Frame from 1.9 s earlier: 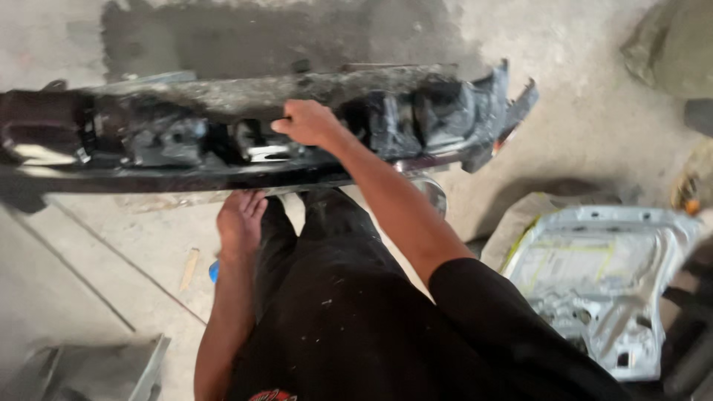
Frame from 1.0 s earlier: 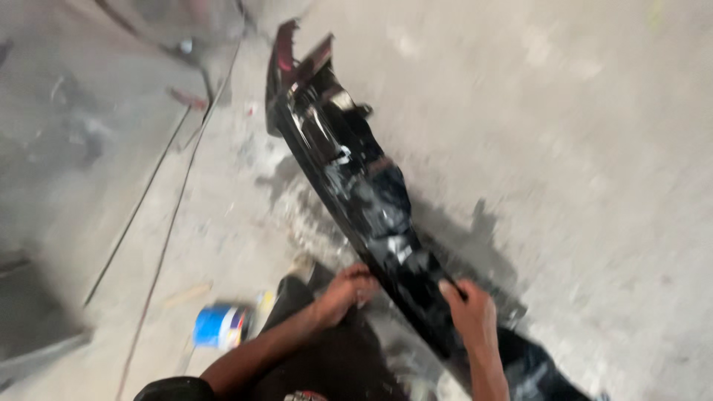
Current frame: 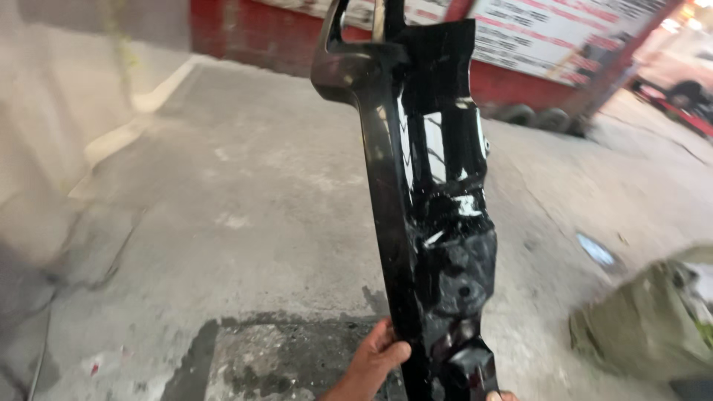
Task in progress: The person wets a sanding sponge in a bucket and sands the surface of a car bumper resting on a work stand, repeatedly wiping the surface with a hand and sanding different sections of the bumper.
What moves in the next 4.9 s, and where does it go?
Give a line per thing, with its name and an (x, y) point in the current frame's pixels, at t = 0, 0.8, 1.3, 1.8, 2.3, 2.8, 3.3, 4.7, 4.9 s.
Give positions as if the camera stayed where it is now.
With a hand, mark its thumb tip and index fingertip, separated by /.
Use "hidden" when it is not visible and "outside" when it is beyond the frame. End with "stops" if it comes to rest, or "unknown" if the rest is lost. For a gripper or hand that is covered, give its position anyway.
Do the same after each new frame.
black car bumper: (446, 301) (502, 377) outside outside outside (381, 390) (371, 395) (364, 387) (362, 385)
left hand: (405, 341)/(406, 315) (517, 335)/(509, 306) (501, 352)/(493, 328) (440, 386)/(433, 360) (407, 375)/(396, 375) (389, 376)/(375, 375) (386, 367)/(367, 369) (377, 347)/(363, 354) (377, 347)/(363, 351)

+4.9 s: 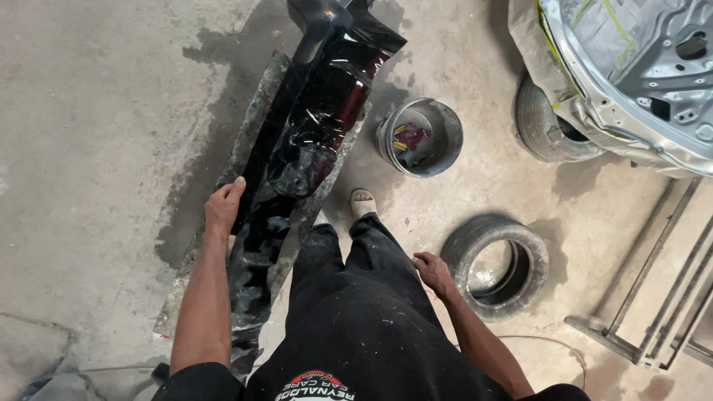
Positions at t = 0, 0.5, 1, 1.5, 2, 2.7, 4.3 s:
black car bumper: (276, 195) (273, 204) (248, 335) stops
left hand: (245, 172)/(242, 180) (241, 185)/(229, 180) (316, 267)/(310, 253) (359, 290)/(358, 289) (382, 300)/(381, 296) (348, 340)/(343, 338) (356, 313)/(342, 298)
right hand: (411, 256)/(412, 250) (408, 260)/(408, 255) (403, 267)/(411, 272) (425, 250)/(430, 250) (447, 221)/(449, 222) (407, 219)/(409, 200) (388, 200)/(393, 195)

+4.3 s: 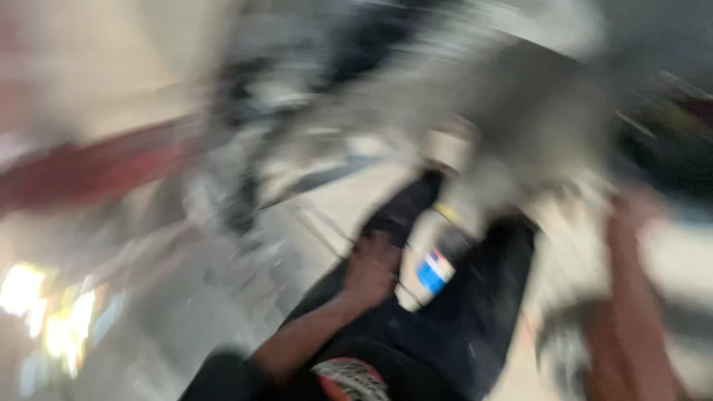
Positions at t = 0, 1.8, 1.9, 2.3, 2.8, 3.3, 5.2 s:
yellow sanding sponge with gray sandpaper: hidden hidden hidden (597, 224) (594, 234) (606, 238) hidden

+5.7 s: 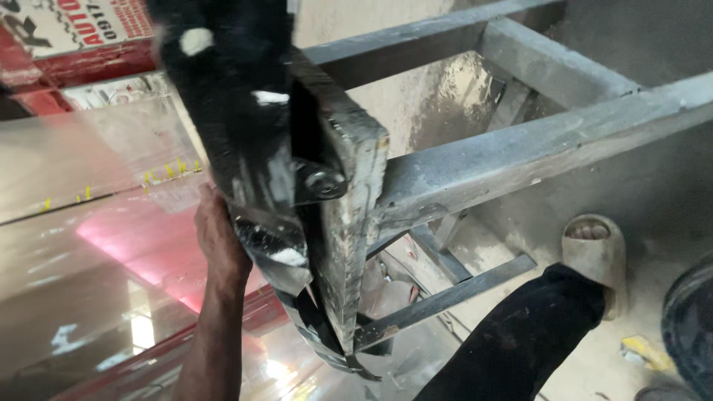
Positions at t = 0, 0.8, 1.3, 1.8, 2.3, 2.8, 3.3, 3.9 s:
black car bumper: (262, 206) (371, 187) (331, 236) stops
yellow sanding sponge with gray sandpaper: hidden outside (252, 337) outside outside (466, 391) (444, 400) (395, 337)
left hand: (203, 191)/(240, 181) (266, 176)/(260, 153) (329, 245)/(268, 171) (354, 331)/(321, 255) (334, 313)/(313, 217) (346, 312)/(328, 280) (385, 323)/(361, 274) (296, 258)/(283, 223)

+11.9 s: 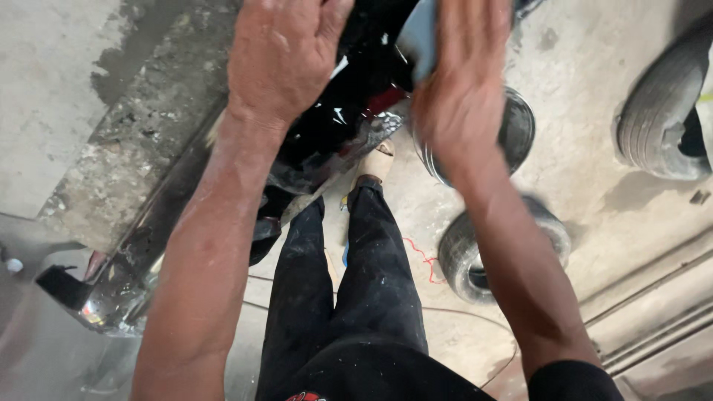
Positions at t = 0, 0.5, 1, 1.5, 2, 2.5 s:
yellow sanding sponge with gray sandpaper: (426, 39) (416, 31) (486, 44) (557, 56) (500, 78) (508, 154)
right hand: (448, 79)/(452, 6) (416, 51)/outside (482, 3)/outside (539, 59)/(542, 53) (468, 89)/(493, 98) (482, 163)/(497, 151)

